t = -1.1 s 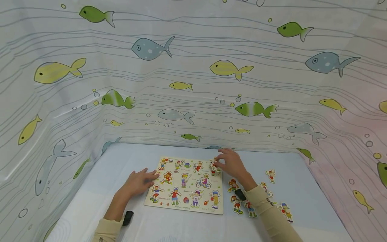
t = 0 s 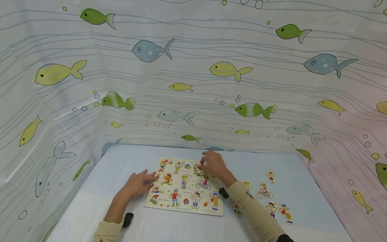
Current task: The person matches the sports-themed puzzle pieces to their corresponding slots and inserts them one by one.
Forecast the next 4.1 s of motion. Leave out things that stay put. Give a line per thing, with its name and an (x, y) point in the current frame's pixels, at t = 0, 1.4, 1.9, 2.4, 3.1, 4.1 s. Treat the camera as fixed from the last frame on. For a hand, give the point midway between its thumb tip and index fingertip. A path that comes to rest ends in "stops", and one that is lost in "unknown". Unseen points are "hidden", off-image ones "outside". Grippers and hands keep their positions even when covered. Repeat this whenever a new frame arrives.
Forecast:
right hand: (196, 167) (194, 169) (196, 168) (201, 166) (212, 166) (233, 168)

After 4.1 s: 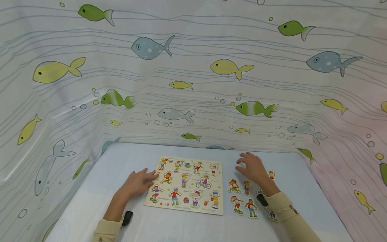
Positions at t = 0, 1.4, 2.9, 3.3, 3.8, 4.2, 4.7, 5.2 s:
small red-and-white athlete puzzle piece: (272, 175) hidden (271, 176) (271, 174) (270, 172) (267, 172) (262, 169) (252, 166)
right hand: (234, 167) (261, 173) (270, 177) (271, 175) (269, 172) (265, 172) (259, 170) (249, 167)

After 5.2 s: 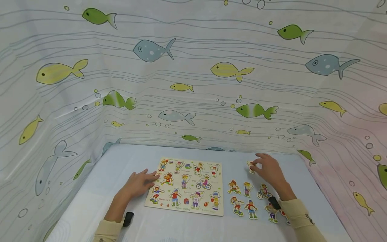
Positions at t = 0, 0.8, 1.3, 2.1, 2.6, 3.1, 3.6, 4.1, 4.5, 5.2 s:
small red-and-white athlete puzzle piece: (252, 167) (236, 166) (228, 167) (218, 169) (215, 170) stops
right hand: (249, 168) (232, 166) (223, 167) (214, 169) (211, 171) (210, 171) (210, 172) (210, 172) (211, 172) (218, 176)

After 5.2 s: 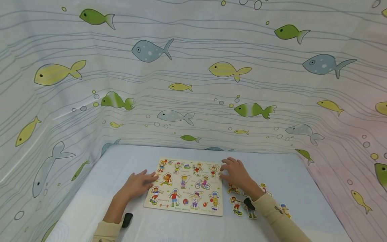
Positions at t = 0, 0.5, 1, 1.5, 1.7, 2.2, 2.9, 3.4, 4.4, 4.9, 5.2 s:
running child puzzle piece: (233, 188) (233, 188) (233, 188) (233, 187) (233, 186) (233, 186) (231, 185) (224, 181) (205, 179) (193, 178) (188, 178)
right hand: (217, 175) (223, 182) (228, 187) (230, 189) (229, 189) (229, 189) (228, 187) (222, 184) (201, 181) (190, 180) (185, 181)

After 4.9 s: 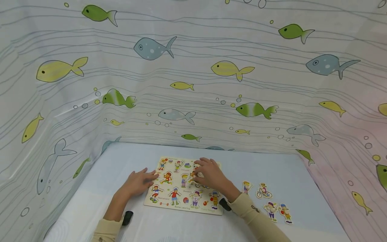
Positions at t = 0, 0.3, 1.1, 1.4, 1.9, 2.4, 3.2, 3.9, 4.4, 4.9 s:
running child puzzle piece: (194, 177) (188, 177) (174, 176) (170, 177) stops
right hand: (190, 179) (185, 179) (171, 178) (167, 179) (165, 179) (163, 180) (166, 178) (172, 180) (186, 180) (200, 179)

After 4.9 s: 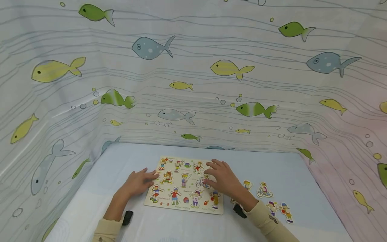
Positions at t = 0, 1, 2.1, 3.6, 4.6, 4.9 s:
golfer child puzzle piece: (247, 185) hidden (247, 187) (235, 180) (204, 178) (199, 179)
right hand: (201, 179) (228, 183) (244, 191) (231, 182) (200, 181) (194, 181)

